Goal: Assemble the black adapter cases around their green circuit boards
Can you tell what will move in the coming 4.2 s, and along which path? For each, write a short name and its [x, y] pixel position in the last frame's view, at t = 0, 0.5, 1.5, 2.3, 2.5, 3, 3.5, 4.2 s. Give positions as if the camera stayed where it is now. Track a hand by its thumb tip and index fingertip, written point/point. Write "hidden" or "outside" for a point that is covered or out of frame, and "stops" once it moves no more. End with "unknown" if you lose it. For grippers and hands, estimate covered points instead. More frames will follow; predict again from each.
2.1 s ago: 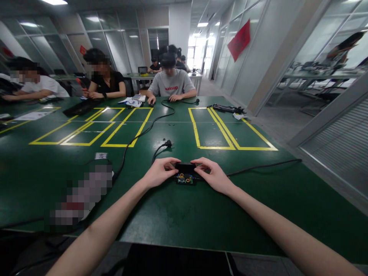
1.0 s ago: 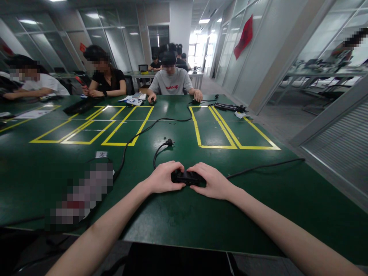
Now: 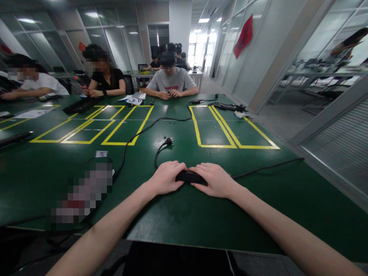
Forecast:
black adapter case shell: [189, 176] [189, 176] [193, 178] [251, 139] [244, 146] [247, 142] [247, 146] [247, 142]
flat black adapter case cover: [189, 181] [189, 181] [194, 182] [250, 142] [244, 149] [246, 146] [246, 149] [247, 145]
left hand: [182, 180]/[184, 175] [188, 183]/[188, 175] [191, 185]/[190, 176] [188, 180]/[190, 176] stops
right hand: [191, 183]/[188, 174] [192, 184]/[191, 178] [194, 186]/[193, 176] [244, 142]/[251, 141] [239, 150]/[244, 147] [247, 145]/[250, 143] stops

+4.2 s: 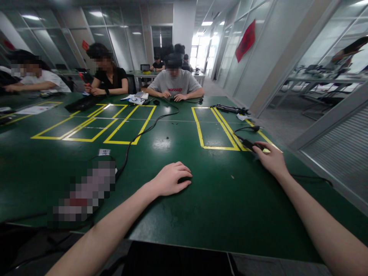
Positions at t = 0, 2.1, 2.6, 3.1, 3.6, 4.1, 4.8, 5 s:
black adapter case shell: [250, 145] hidden [197, 169] [195, 169] [200, 173] [200, 173] [204, 176] [205, 179]
flat black adapter case cover: [249, 148] hidden [193, 175] [180, 182] [179, 183] [185, 193] [190, 195] [190, 195]
green circuit board with power cord: hidden hidden [203, 183] [196, 193] [199, 189] [201, 166] [202, 175] [203, 179]
left hand: [190, 182]/[192, 180] [190, 183]/[192, 180] [190, 178]/[192, 173] [188, 198]/[182, 182] [180, 178]/[180, 180] [188, 192]/[197, 168] [191, 192]/[195, 175] [192, 193]/[194, 178]

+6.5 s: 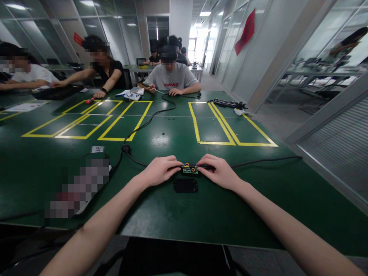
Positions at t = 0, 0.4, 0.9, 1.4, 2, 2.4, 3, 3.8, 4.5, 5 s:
black adapter case shell: [189, 171] [190, 172] [190, 172] [190, 173] [191, 170] [194, 172] [192, 170] [191, 171] [190, 169] [197, 172]
flat black adapter case cover: [186, 186] [186, 186] [186, 186] [186, 186] [190, 185] [194, 166] [192, 166] [192, 167] [190, 166] [197, 170]
left hand: [180, 169]/[183, 168] [179, 170]/[184, 169] [178, 169]/[182, 171] [181, 176]/[183, 172] [188, 183]/[183, 171] [185, 173]/[185, 166] [182, 173]/[185, 163] [184, 174]/[186, 166] [186, 173]/[189, 160] [187, 175]/[192, 161]
right hand: [198, 168]/[197, 169] [199, 171]/[200, 169] [200, 169]/[202, 173] [201, 171]/[198, 171] [194, 190]/[191, 186] [200, 161]/[197, 166] [194, 172]/[192, 164] [193, 173]/[194, 167] [196, 170]/[190, 165] [195, 175]/[192, 167]

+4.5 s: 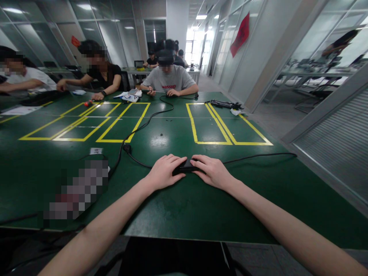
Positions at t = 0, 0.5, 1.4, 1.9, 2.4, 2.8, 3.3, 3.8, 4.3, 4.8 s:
black adapter case shell: [187, 169] [194, 171] [238, 142] [238, 140] [239, 141] [241, 141] [244, 139] [234, 141] [187, 161] [184, 165]
flat black adapter case cover: [187, 165] [194, 168] [238, 139] [241, 136] [244, 138] [241, 141] [236, 142] [225, 145] [191, 180] [189, 185]
green circuit board with power cord: hidden hidden hidden [235, 140] [235, 139] [236, 138] [243, 137] [235, 143] [192, 169] [189, 176]
left hand: [185, 173]/[187, 160] [185, 175]/[190, 161] [183, 175]/[189, 170] [183, 175]/[188, 171] [183, 175]/[187, 172] [184, 175]/[187, 172] [184, 176]/[187, 172] [184, 175]/[188, 172] [183, 176]/[179, 177] [185, 180]/[183, 174]
right hand: [194, 170]/[188, 165] [194, 174]/[190, 167] [236, 142]/[240, 141] [240, 139]/[241, 137] [238, 140]/[239, 137] [234, 141]/[238, 141] [244, 138]/[246, 138] [226, 146]/[228, 142] [194, 175]/[187, 166] [190, 181]/[184, 171]

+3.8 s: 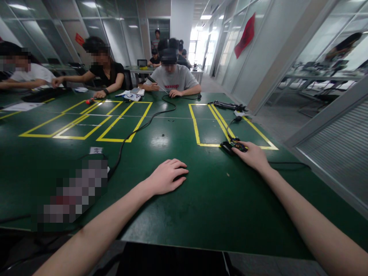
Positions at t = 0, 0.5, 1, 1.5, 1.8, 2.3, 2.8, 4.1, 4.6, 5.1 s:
black adapter case shell: [237, 143] [189, 163] [185, 167] [186, 163] stops
flat black adapter case cover: [228, 148] [193, 184] [191, 189] [191, 189] [191, 189] [191, 189] [191, 189] [191, 181] [189, 178] [188, 175]
green circuit board with power cord: [238, 146] [194, 172] [191, 179] [192, 177] [191, 178] [190, 175] [191, 175] [190, 177] [188, 174] [187, 170]
left hand: [185, 178]/[189, 175] [184, 179]/[180, 179] [186, 183]/[185, 176] [186, 177]/[186, 173] [184, 175]/[182, 175] [182, 173]/[179, 173] [182, 173]/[177, 175] [181, 176]/[181, 177] [179, 170]/[176, 175] [177, 167]/[176, 172]
right hand: [228, 149]/[231, 144] [196, 177]/[188, 168] [191, 184]/[185, 174] [190, 182]/[185, 168] [190, 183]/[186, 171] [190, 179]/[187, 170] [191, 179]/[189, 170] [201, 178]/[202, 180] [196, 180]/[198, 176] [196, 177]/[195, 173]

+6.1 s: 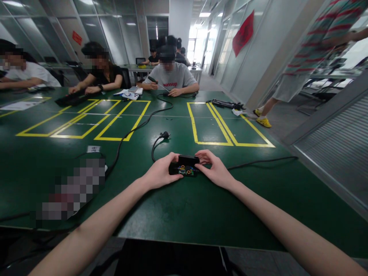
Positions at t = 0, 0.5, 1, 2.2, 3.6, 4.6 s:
black adapter case shell: [188, 160] [187, 161] [187, 162] [187, 173] [194, 175] [251, 130]
flat black adapter case cover: [184, 174] [184, 174] [184, 174] [187, 178] [195, 179] [251, 133]
left hand: [180, 176]/[179, 163] [180, 177]/[181, 157] [181, 177]/[182, 160] [183, 178]/[184, 173] [188, 179]/[190, 170] [188, 182]/[191, 180]
right hand: [196, 165]/[195, 157] [194, 164]/[194, 161] [195, 166]/[193, 164] [190, 179]/[188, 174] [193, 181]/[189, 170] [249, 131]/[259, 135]

